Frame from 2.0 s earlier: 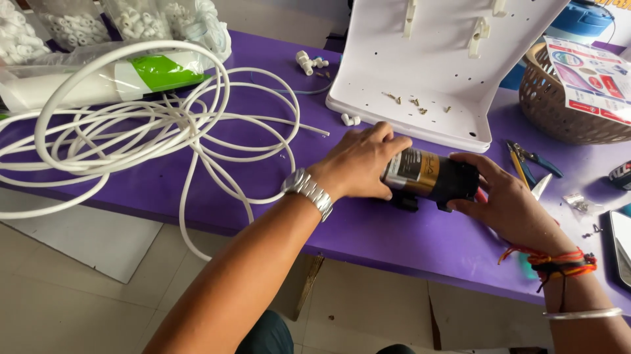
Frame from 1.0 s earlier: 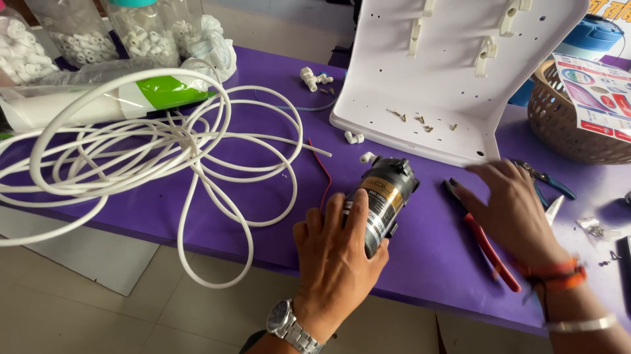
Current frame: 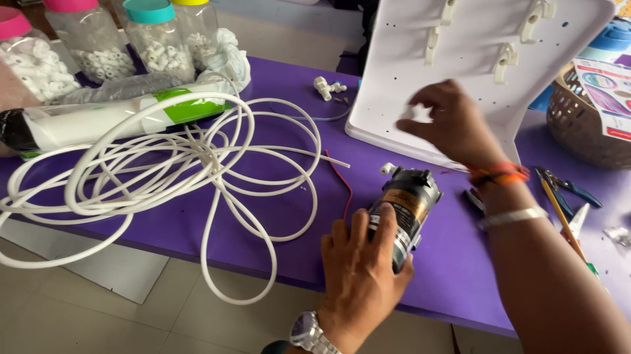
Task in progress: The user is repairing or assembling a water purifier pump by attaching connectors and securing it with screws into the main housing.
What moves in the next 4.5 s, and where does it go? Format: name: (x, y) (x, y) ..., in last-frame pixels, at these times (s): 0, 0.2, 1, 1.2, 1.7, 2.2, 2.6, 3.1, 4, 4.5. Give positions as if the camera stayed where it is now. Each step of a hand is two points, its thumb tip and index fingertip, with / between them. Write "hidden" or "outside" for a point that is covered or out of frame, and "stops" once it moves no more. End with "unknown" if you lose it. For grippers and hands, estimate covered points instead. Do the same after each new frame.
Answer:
black and gold pump: (402, 211) (411, 214) (410, 206) (408, 202) (404, 201) (406, 203) (406, 203) (406, 200) stops
white elbow connector: (418, 114) (495, 167) (467, 202) (466, 204) (468, 200) (468, 202) (460, 213) (463, 205) (467, 196) (463, 199)
left hand: (408, 258)/(386, 204) (409, 261)/(388, 205) (418, 238)/(404, 165) (420, 232)/(402, 165) (418, 233)/(400, 167) (418, 234)/(404, 175) (419, 234)/(406, 175) (416, 230)/(403, 177) (415, 230)/(398, 182) (414, 229)/(400, 182)
right hand: (400, 129)/(412, 110) (472, 166)/(488, 157) (462, 206)/(463, 196) (460, 209)/(465, 199) (461, 207)/(469, 194) (461, 205)/(470, 196) (465, 197)/(461, 199) (467, 218)/(475, 201) (458, 199)/(466, 214) (461, 210)/(472, 205)

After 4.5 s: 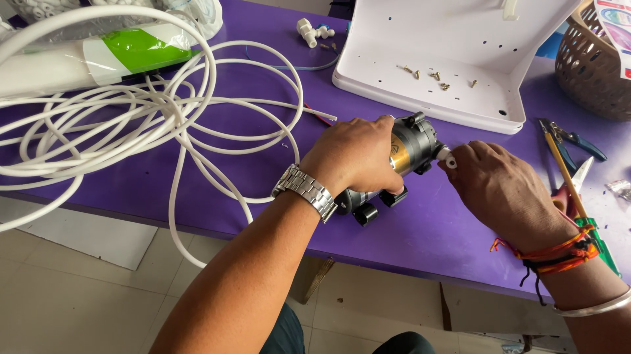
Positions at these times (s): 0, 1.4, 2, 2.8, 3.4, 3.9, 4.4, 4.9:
right hand: (446, 171)/(459, 165) (441, 172)/(452, 160) (445, 172)/(455, 160) (441, 164)/(445, 161) (455, 156)/(439, 169) (436, 177)/(458, 169) (461, 151)/(451, 175) (437, 163)/(447, 165)

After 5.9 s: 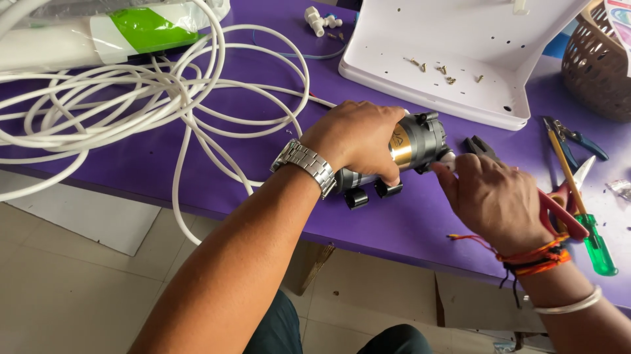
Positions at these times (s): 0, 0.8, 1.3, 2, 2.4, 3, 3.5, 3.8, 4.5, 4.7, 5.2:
right hand: (436, 170)/(461, 172) (455, 175)/(481, 160) (452, 156)/(447, 181) (440, 167)/(469, 179) (467, 157)/(452, 183) (448, 173)/(480, 180) (453, 160)/(445, 183) (463, 161)/(441, 191) (437, 171)/(472, 178) (436, 171)/(468, 177) (471, 145)/(455, 176)

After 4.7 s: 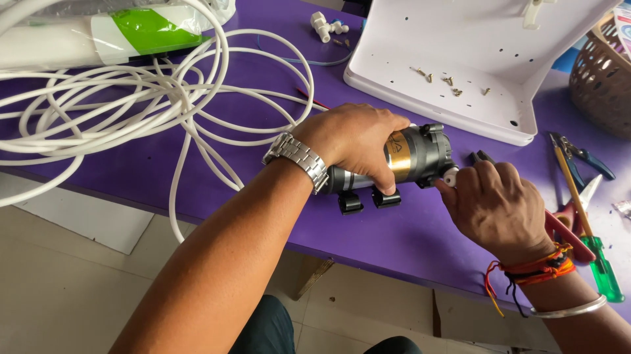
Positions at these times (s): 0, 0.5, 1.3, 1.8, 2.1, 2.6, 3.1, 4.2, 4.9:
left hand: (383, 197)/(396, 140) (385, 193)/(396, 137) (380, 191)/(391, 142) (383, 190)/(391, 148) (387, 189)/(395, 136) (381, 193)/(397, 131) (383, 193)/(394, 139) (379, 185)/(390, 146) (374, 178)/(400, 131)
right hand: (437, 183)/(470, 190) (473, 158)/(457, 189) (458, 184)/(489, 176) (445, 180)/(472, 198) (461, 158)/(446, 190) (465, 176)/(444, 203) (438, 187)/(478, 192) (475, 191)/(462, 155) (486, 168)/(457, 155)

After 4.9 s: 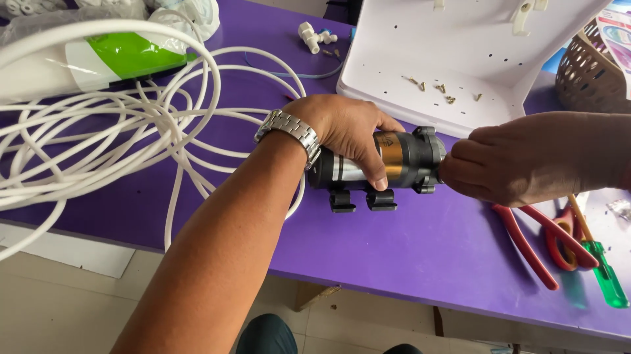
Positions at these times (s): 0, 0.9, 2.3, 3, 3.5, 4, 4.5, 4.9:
black and gold pump: (379, 160) (377, 164) (380, 157) (376, 154) (376, 153) (381, 145) stops
white elbow connector: hidden (440, 182) (452, 177) (449, 168) (447, 156) (450, 134) stops
left hand: (374, 192)/(397, 140) (368, 196)/(403, 149) (374, 190)/(405, 141) (378, 185)/(398, 135) (381, 187)/(394, 134) (387, 183)/(387, 90) stops
right hand: (485, 174)/(455, 162) (478, 190)/(452, 176) (459, 191)/(470, 165) (455, 174)/(490, 170) (440, 161)/(456, 181) (450, 135)/(445, 166) (447, 147)/(457, 168) (447, 141)/(442, 174)

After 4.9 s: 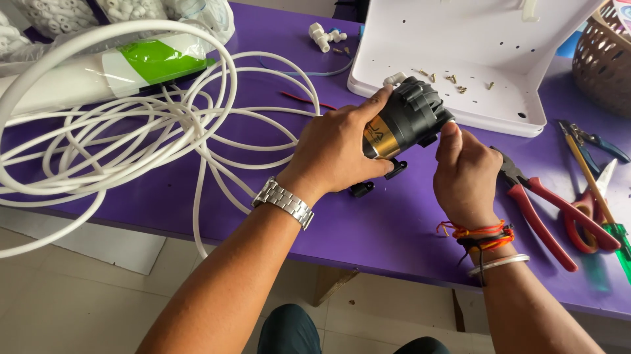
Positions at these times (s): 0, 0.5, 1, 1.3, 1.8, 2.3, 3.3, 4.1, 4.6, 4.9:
black and gold pump: (383, 133) (385, 136) (388, 135) (389, 140) (387, 141) (388, 141) (391, 143) (383, 136) (386, 138) (387, 139)
white elbow connector: (451, 123) (442, 142) (450, 139) (447, 154) (444, 160) (442, 161) (442, 164) (437, 153) stops
red-handled pliers: (525, 187) (525, 187) (525, 187) (524, 188) (514, 192) (505, 206) (479, 207) (482, 190) (493, 183) (497, 181)
left hand: (388, 169)/(386, 82) (385, 168)/(391, 86) (389, 169)/(395, 86) (385, 172)/(402, 101) (385, 176)/(402, 107) (384, 178)/(405, 107) (385, 180)/(407, 109) (382, 169)/(391, 119) (385, 169)/(388, 129) (387, 171)/(388, 129)
right hand: (448, 125)/(446, 158) (456, 124)/(442, 156) (513, 205)/(537, 195) (526, 232)/(550, 216) (548, 219)/(551, 236) (554, 232)/(527, 239) (509, 228)/(499, 233) (492, 211)/(516, 170) (500, 198)/(523, 157) (510, 194)/(529, 162)

